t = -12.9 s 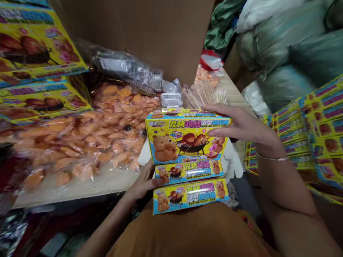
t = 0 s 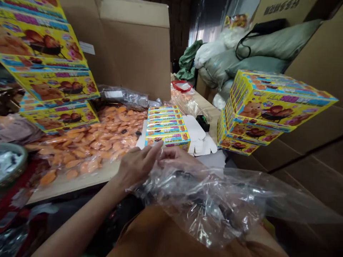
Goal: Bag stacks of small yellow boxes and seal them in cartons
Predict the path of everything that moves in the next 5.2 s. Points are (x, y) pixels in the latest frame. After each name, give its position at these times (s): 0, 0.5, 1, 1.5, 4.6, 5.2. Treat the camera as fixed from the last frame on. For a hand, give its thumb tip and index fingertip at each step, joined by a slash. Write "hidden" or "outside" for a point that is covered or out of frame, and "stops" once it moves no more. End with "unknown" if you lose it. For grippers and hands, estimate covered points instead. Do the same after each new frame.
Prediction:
clear plastic bag: (214, 196) (206, 179) (183, 183) (128, 195) (171, 186) (170, 180)
left hand: (151, 149)/(155, 140) (152, 140)/(145, 145) (140, 139)/(134, 145) (109, 138)/(102, 148) (149, 179)/(147, 174) (139, 174)/(139, 165)

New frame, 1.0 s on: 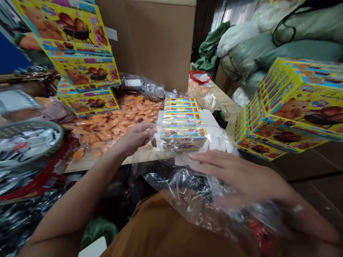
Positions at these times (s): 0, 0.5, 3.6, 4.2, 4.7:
clear plastic bag: (198, 182) (145, 185) (183, 180) (182, 175) (183, 171)
left hand: (158, 131)/(152, 137) (130, 128)/(123, 137) (162, 171)/(160, 165) (154, 164)/(154, 156) (155, 161)/(152, 158)
right hand: (209, 180)/(206, 171) (152, 209)/(150, 185) (201, 159)/(202, 158) (205, 154)/(204, 151) (205, 154)/(204, 154)

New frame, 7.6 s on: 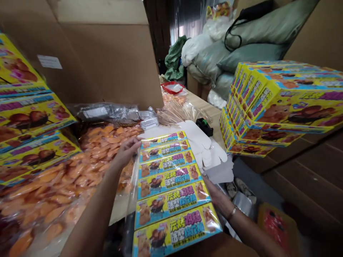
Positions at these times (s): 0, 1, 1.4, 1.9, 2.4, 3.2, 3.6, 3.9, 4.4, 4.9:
stack of small yellow boxes: (171, 191) (163, 210) (161, 214) (145, 153) (154, 142) (152, 141) (149, 122) (151, 104) (184, 145) (184, 145)
clear plastic bag: (171, 196) (165, 217) (164, 231) (142, 156) (153, 143) (150, 130) (145, 105) (152, 95) (181, 151) (181, 146)
left hand: (142, 142)/(136, 148) (94, 135)/(84, 149) (47, 137)/(39, 157) unknown

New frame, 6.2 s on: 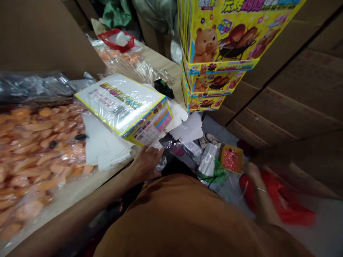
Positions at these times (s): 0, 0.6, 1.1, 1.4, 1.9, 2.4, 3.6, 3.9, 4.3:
stack of small yellow boxes: (126, 110) (111, 109) (97, 115) (93, 117) (92, 118) (92, 119) (80, 120) stops
clear plastic bag: (128, 114) (114, 118) (102, 121) (100, 123) (103, 124) (105, 124) (97, 122) (94, 121) (95, 116)
left hand: (158, 169)/(163, 152) (149, 168)/(147, 172) (119, 172)/(121, 170) (112, 175)/(117, 170) (114, 173)/(104, 168) (137, 165)/(142, 161) (96, 147)/(104, 147) (95, 147)/(102, 148) (116, 131)/(111, 130)
right hand: (221, 154)/(219, 158) (125, 123)/(119, 116) (106, 135)/(104, 134) (105, 133)/(106, 134) (105, 139)/(112, 138) (104, 138)/(114, 139) (128, 143)/(132, 145) (121, 130)/(130, 130) (121, 126)/(128, 127)

